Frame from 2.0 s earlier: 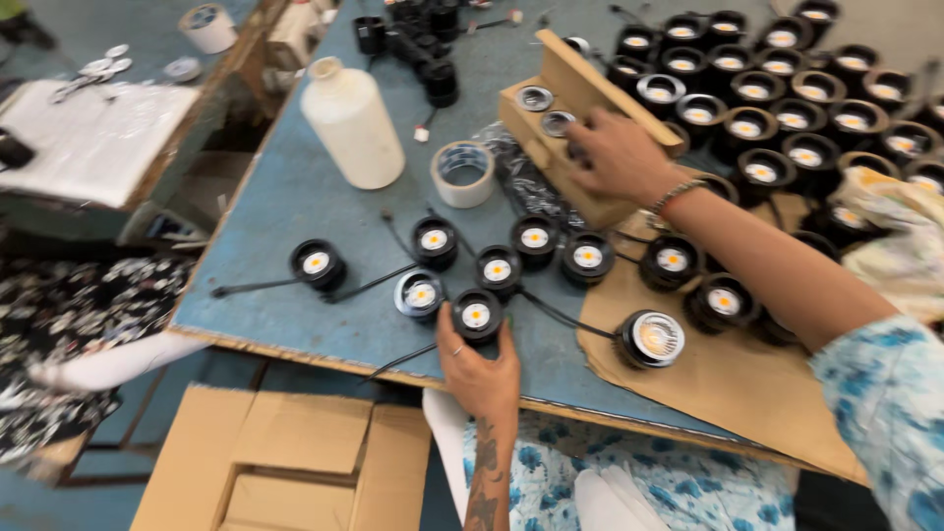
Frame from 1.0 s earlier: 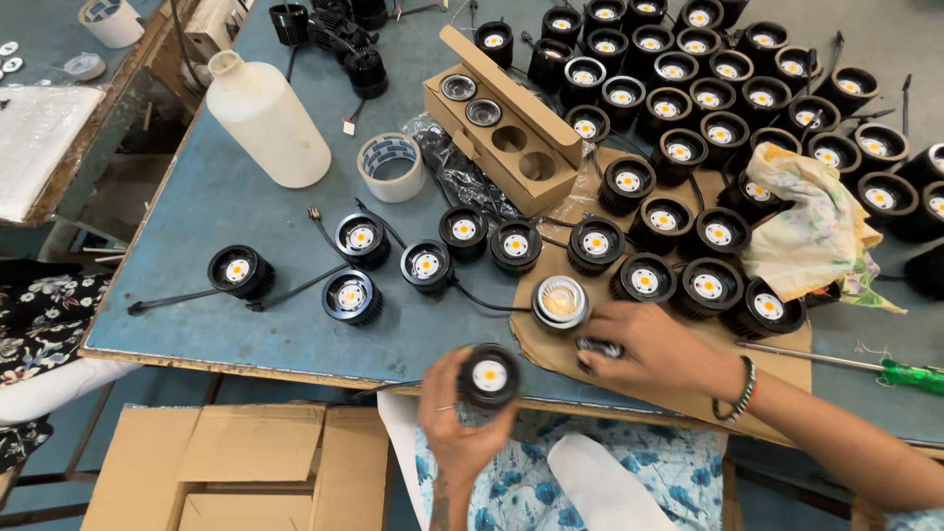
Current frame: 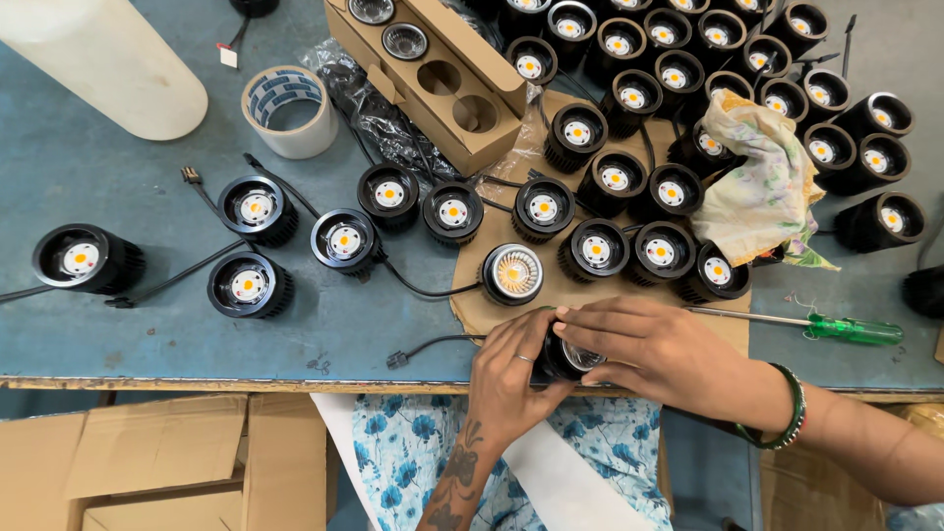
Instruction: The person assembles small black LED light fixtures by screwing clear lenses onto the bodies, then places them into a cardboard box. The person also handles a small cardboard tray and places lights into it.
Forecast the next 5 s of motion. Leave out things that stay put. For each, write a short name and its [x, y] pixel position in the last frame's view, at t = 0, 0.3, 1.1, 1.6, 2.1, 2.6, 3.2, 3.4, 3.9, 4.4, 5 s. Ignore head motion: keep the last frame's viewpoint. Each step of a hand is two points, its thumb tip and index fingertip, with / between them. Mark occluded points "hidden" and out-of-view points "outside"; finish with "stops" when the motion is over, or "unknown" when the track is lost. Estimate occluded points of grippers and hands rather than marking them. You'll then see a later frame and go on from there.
black LED light body: [561, 354] [568, 352] [562, 364] hidden hidden hidden [467, 377] [435, 325] [431, 337] stops
clear lens with black rim: [581, 350] [591, 350] [580, 365] hidden hidden hidden [472, 381] [434, 323] [430, 340] stops
black LED light body: [345, 240] [345, 240] [345, 240] [345, 240] [345, 240] [345, 240] [345, 240] [345, 240] [345, 240] [345, 240] [338, 269]
clear lens with black rim: [404, 41] [404, 41] [404, 41] [404, 41] [404, 41] [404, 41] [404, 41] [404, 41] [404, 41] [404, 41] [386, 47]
left hand: [571, 376]/[549, 306] [575, 381]/[555, 309] [569, 391]/[550, 322] [547, 371]/[541, 311] [548, 366]/[548, 312] [550, 362]/[552, 311] [504, 372]/[451, 336] [482, 333]/[417, 293] [339, 303]/[303, 285] [378, 263]/[296, 226] [364, 277]/[297, 253]
right hand: [589, 385]/[561, 326] [582, 392]/[590, 316] [582, 404]/[578, 334] [543, 406]/[529, 363] [543, 377]/[527, 349] [534, 373]/[531, 353] [566, 349]/[568, 333] [551, 342]/[554, 330] [492, 184]/[466, 147] [400, 70]/[376, 15] [400, 78]/[386, 36]

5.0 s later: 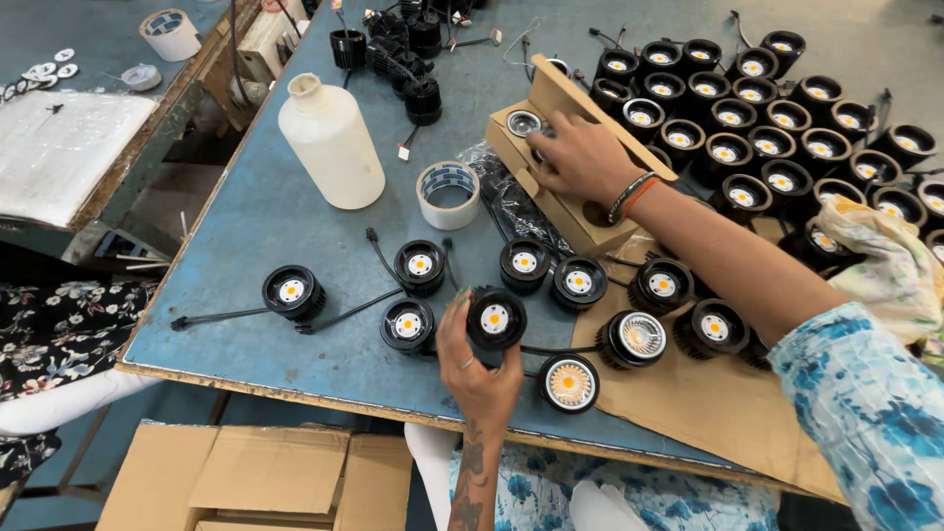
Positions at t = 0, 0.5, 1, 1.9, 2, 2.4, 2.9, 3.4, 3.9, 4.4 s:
black LED light body: [494, 319] [450, 472] [715, 447] [693, 440] [693, 438] [693, 442] [700, 435] stops
clear lens with black rim: [541, 148] [656, 137] [854, 415] [728, 436] [729, 434] [730, 441] [733, 436] [736, 431] stops
left hand: [507, 329]/[467, 301] [508, 446]/[429, 449] [704, 470]/[696, 414] [690, 455]/[675, 394] [692, 456]/[675, 394] [696, 460]/[680, 397] [717, 471]/[695, 390] [719, 466]/[699, 390] [721, 458]/[704, 395] [715, 445]/[703, 390]
right hand: [539, 170]/[532, 139] [663, 148]/[643, 104] [870, 459]/[849, 380] [730, 481]/[702, 420] [733, 482]/[701, 421] [737, 481]/[697, 435] [728, 487]/[707, 401] [722, 475]/[714, 401] [701, 455]/[728, 427] [701, 445]/[712, 414]

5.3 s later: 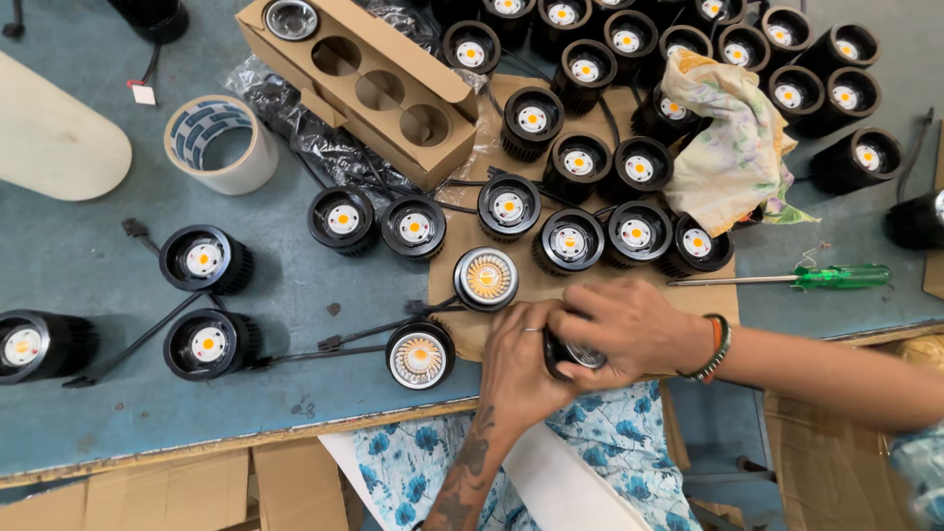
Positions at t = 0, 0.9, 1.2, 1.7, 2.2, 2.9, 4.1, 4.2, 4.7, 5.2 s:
black LED light body: [563, 350] [554, 338] [558, 338] [559, 345] [557, 344] [550, 355] [550, 356] [551, 356] [498, 308] [545, 350]
clear lens with black rim: [584, 351] [577, 337] [590, 333] [579, 347] [576, 344] hidden hidden hidden [485, 287] [547, 334]
left hand: [582, 361]/[560, 307] [579, 353]/[547, 298] [581, 353]/[551, 302] [576, 362]/[551, 302] [582, 366]/[548, 300] [576, 364]/[556, 310] [564, 373]/[559, 319] [570, 367]/[559, 316] [548, 323]/[526, 293] [593, 370]/[547, 314]
right hand: [561, 372]/[562, 326] [575, 370]/[556, 299] [605, 366]/[578, 308] [596, 379]/[565, 326] [579, 394]/[572, 311] [552, 385]/[568, 346] [561, 383]/[567, 363] [555, 380]/[557, 348] [583, 346]/[578, 275] [571, 387]/[565, 330]

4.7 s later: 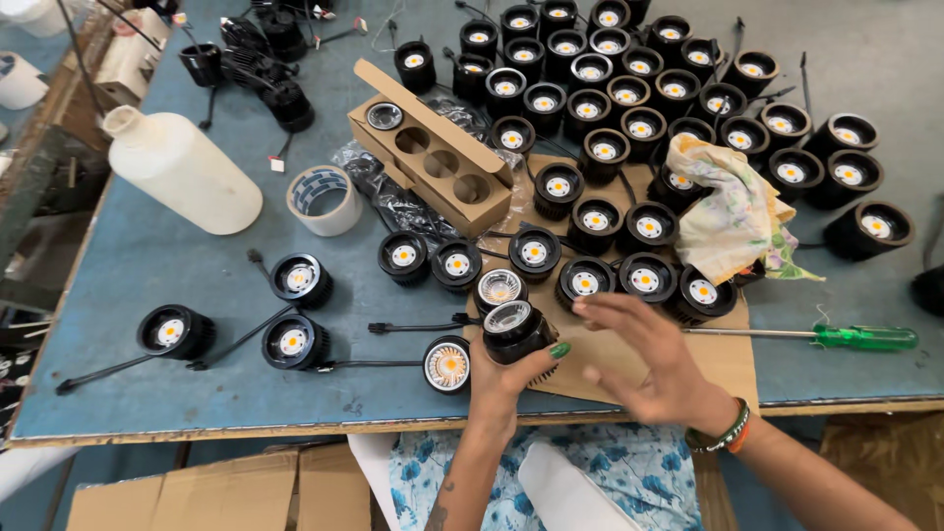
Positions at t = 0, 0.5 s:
black LED light body: [518, 338] [559, 380]
clear lens with black rim: [507, 319] [561, 366]
left hand: [560, 354]/[543, 328] [601, 401]/[563, 350]
right hand: [588, 372]/[582, 306] [584, 421]/[574, 360]

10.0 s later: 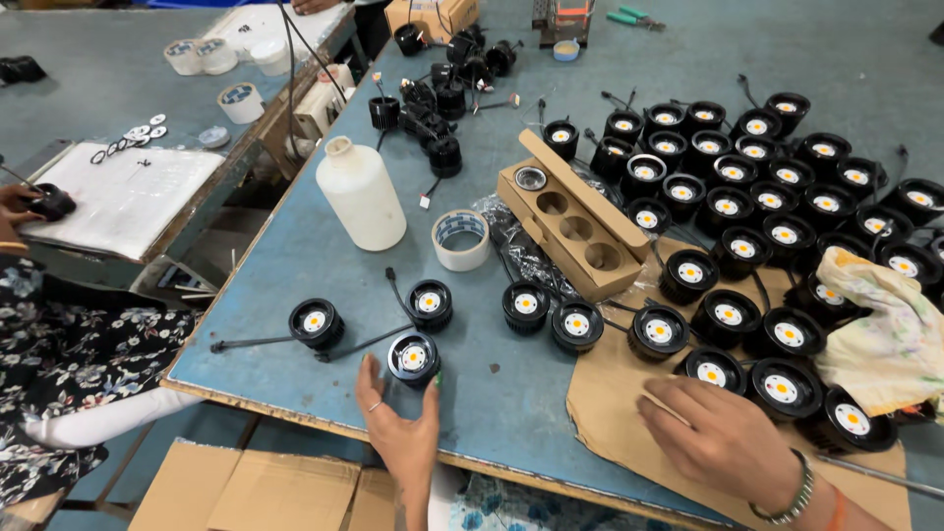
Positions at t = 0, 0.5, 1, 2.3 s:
small cardboard tray with round holes: [569, 221] [569, 221] [573, 207] [658, 466]
clear lens with black rim: [529, 178] hidden hidden [567, 392]
left hand: [433, 382]/[367, 357] [438, 373]/[382, 353] [438, 371]/[385, 353] [548, 407]/[527, 369]
right hand: [648, 417]/[644, 398] [506, 209]/[512, 171] [515, 196]/[509, 170] [590, 447]/[584, 412]

